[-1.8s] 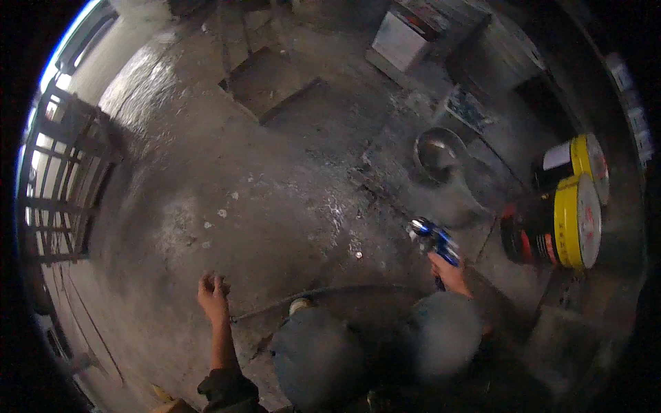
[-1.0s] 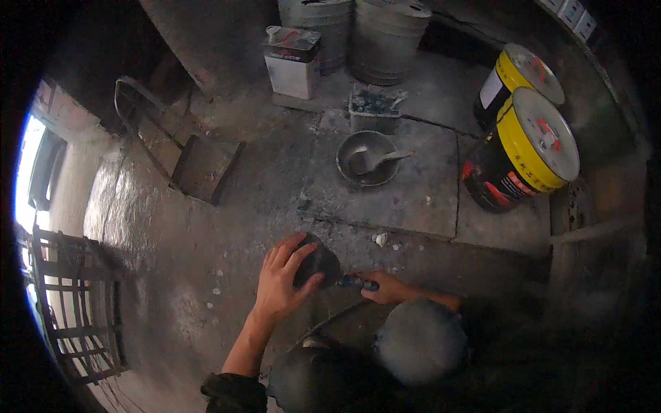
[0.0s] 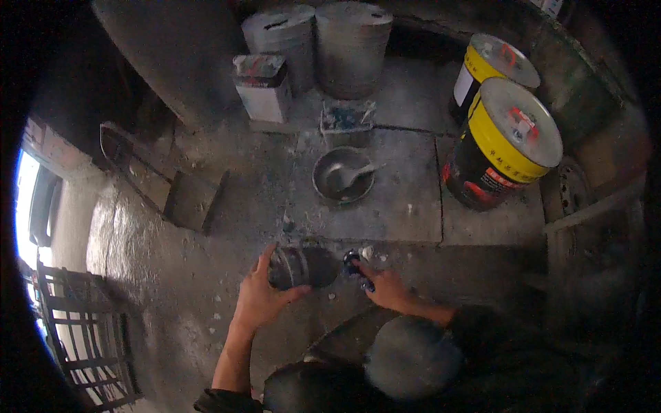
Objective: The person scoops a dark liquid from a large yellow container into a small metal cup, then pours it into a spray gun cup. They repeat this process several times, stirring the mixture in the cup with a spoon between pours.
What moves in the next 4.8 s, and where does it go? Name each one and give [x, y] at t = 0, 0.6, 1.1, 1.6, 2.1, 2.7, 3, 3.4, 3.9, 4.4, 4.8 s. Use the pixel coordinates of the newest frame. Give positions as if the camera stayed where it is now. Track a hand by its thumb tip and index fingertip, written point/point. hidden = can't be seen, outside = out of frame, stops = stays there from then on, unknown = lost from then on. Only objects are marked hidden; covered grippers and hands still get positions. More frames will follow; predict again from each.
blue spray gun with grey cup: [343, 264] [368, 272] [389, 268] [429, 215] [441, 166] [439, 189] [433, 215] [428, 204] [434, 202] stops
round grey cup lid: [279, 267] [257, 278] [255, 280] [268, 290] [274, 294] [282, 280] [284, 247] [300, 197] [324, 182] [337, 180] [336, 178]
grey paintbrush: [354, 174] [354, 174] [354, 174] [354, 174] [354, 174] [354, 174] [354, 174] [354, 174] [360, 162] [352, 188] [353, 190]
left hand: [302, 296]/[273, 246] [269, 316]/[243, 246] [262, 295]/[241, 264] [263, 305]/[263, 286] [268, 307]/[271, 288] [269, 295]/[278, 287] [266, 257]/[276, 256] [285, 205]/[284, 208] [322, 184]/[310, 184] [327, 182]/[320, 166] [319, 181]/[318, 162]
right hand: [367, 290]/[355, 261] [374, 284]/[372, 265] [390, 280]/[394, 260] [431, 247]/[436, 227] [459, 197]/[447, 170] [453, 224]/[447, 199] [449, 240]/[446, 214] [433, 199]/[436, 181] [362, 158]/[369, 157] [354, 191]/[358, 184] [355, 192]/[357, 183]

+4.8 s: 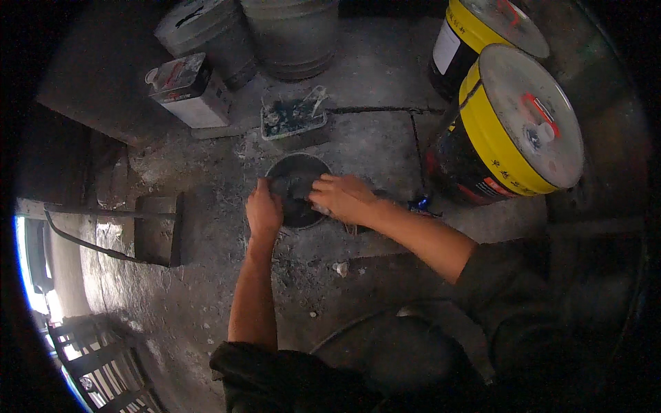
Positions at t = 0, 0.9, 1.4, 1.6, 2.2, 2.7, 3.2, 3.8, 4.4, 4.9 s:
round grey cup lid: [292, 189] [298, 182] [299, 179] [288, 190] [294, 186] [294, 185] [297, 191] [296, 195] [305, 192] [270, 213]
grey paintbrush: [313, 204] [318, 202] [315, 191] [310, 196] [318, 198] [312, 188] [337, 163] [321, 173] [330, 160] [315, 178]
left hand: [274, 197]/[267, 174] [284, 189]/[275, 167] [288, 191]/[277, 168] [277, 198]/[264, 174] [278, 198]/[272, 173] [280, 204]/[275, 176] [275, 200]/[270, 187] [280, 205]/[271, 189] [286, 208]/[278, 189] [250, 231]/[245, 209]
right hand: [314, 211]/[316, 198] [316, 204]/[317, 191] [311, 200]/[318, 190] [313, 204]/[318, 194] [315, 202]/[320, 192] [309, 192]/[313, 183] [327, 163]/[338, 156] [317, 171]/[326, 171] [324, 163]/[332, 161] [319, 187]/[324, 173]

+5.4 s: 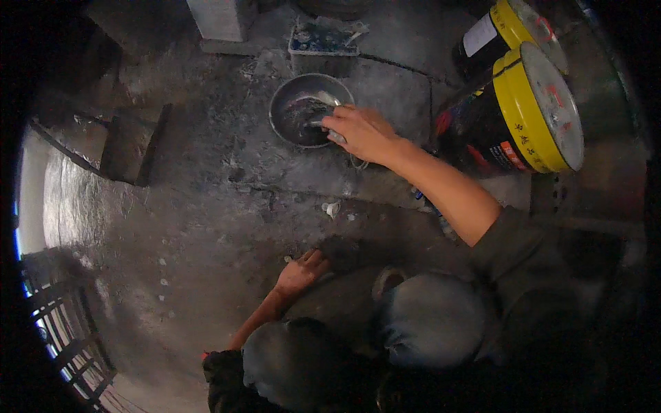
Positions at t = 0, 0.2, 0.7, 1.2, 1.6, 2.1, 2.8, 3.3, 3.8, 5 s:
blue spray gun with grey cup: [419, 195] [419, 195] [419, 195] [413, 163] [418, 166] [222, 142] [230, 164] [240, 162] [228, 158] [230, 152]
grey paintbrush: [328, 129] [311, 142] [328, 120] [329, 124] [329, 124] [329, 124] [317, 100] [306, 58] [326, 102] [343, 94]
left hand: [314, 272]/[323, 263] [317, 265]/[324, 257] [299, 263]/[307, 251] [289, 268]/[292, 258] [335, 259]/[342, 234] [226, 191]/[219, 196] [206, 194]/[188, 197] [208, 193]/[191, 191] [203, 193]/[183, 198] [206, 196]/[199, 207]
right hand: [331, 140]/[327, 130] [318, 147]/[315, 137] [356, 123]/[341, 100] [406, 190]/[435, 166] [392, 202]/[411, 180] [355, 161]/[347, 122] [322, 104]/[325, 102] [304, 65]/[311, 63] [324, 100]/[337, 105] [338, 94]/[343, 95]

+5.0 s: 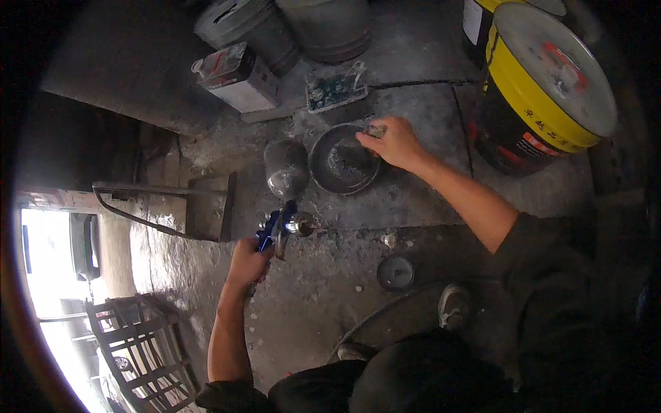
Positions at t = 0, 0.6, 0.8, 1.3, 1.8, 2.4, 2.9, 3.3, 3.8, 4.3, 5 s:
blue spray gun with grey cup: [285, 212] [288, 215] [280, 216] [264, 206] [282, 220] [292, 216] [275, 201] [244, 242] [277, 303] [301, 317] [309, 314]
grey paintbrush: [362, 139] [336, 129] [324, 142] [364, 147] [351, 173] [315, 164] [348, 159] [367, 156] [335, 153] [356, 156] [386, 161]
round metal bowl: [345, 159] [345, 159] [345, 159] [345, 159] [345, 159] [345, 159] [345, 159] [344, 158] [309, 162] [237, 154] [361, 161]
left hand: [273, 248]/[268, 258] [277, 251]/[284, 263] [280, 249]/[286, 264] [268, 236]/[285, 249] [287, 237]/[290, 246] [304, 255]/[293, 250] [277, 251]/[269, 241] [267, 279]/[259, 283] [302, 339]/[300, 338] [320, 350]/[319, 348] [324, 348]/[321, 341]
right hand: [355, 144]/[362, 141] [344, 103]/[349, 111] [341, 104]/[344, 115] [373, 128]/[379, 136] [348, 178]/[356, 166] [331, 133]/[344, 140] [404, 96]/[407, 100] [378, 138]/[389, 139] [335, 131]/[354, 129] [263, 136]/[252, 117] [397, 131]/[413, 134]

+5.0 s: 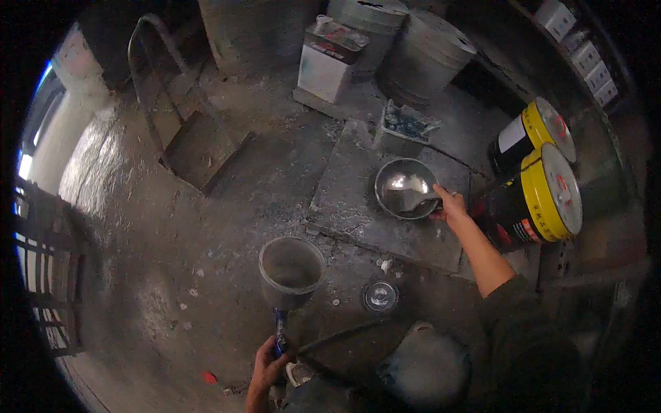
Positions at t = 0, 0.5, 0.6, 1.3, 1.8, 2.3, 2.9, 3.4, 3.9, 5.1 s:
blue spray gun with grey cup: [282, 311] [325, 293] [336, 292] [367, 308] [367, 315] [348, 328] [338, 338] [338, 337] [334, 336] [299, 305]
black and yellow drum: [530, 199] [530, 199] [530, 199] [528, 201] [541, 241] [487, 258] [473, 261] [470, 262] [472, 260] [534, 209]
left hand: [290, 354]/[287, 346] [319, 334]/[322, 323] [326, 330]/[327, 322] [343, 343]/[343, 331] [351, 342]/[338, 336] [332, 355]/[320, 351] [324, 365]/[314, 359] [325, 364]/[314, 357] [318, 363]/[309, 356] [302, 337]/[300, 339]
right hand: [433, 181]/[435, 190] [439, 209]/[432, 212] [452, 221]/[447, 220] [556, 169]/[552, 182] [557, 219]/[558, 233] [465, 275]/[464, 295] [431, 289]/[427, 307] [423, 291]/[422, 306] [428, 289]/[423, 307] [570, 174]/[562, 182]

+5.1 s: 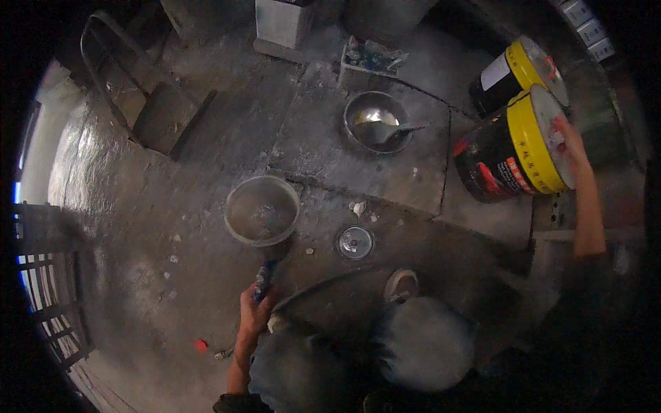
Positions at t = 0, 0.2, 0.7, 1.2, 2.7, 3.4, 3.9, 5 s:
blue spray gun with grey cup: [266, 258] [252, 281] [276, 265] [288, 255] [303, 242] [435, 108] [472, 116] [457, 133]
round grey cup lid: [354, 243] [354, 243] [346, 245] [359, 221] [341, 197] [496, 36] [496, 55] [476, 71]
air hose with metal coupling: [336, 277] [336, 277] [336, 277] [336, 277] [336, 277] [336, 277] [292, 298] [312, 191]
left hand: [272, 292]/[272, 294] [261, 306]/[262, 310] [282, 309]/[277, 295] [291, 296]/[288, 286] [313, 275]/[302, 264] [224, 339]/[214, 340] [206, 351]/[210, 353] [338, 206]/[328, 186]
right hand: [556, 113]/[547, 122] [550, 128]/[553, 121] [357, 265]/[352, 225] [368, 231]/[358, 185] [361, 216]/[356, 171] [431, 132]/[430, 143] [464, 128]/[472, 133] [449, 148]/[457, 151]

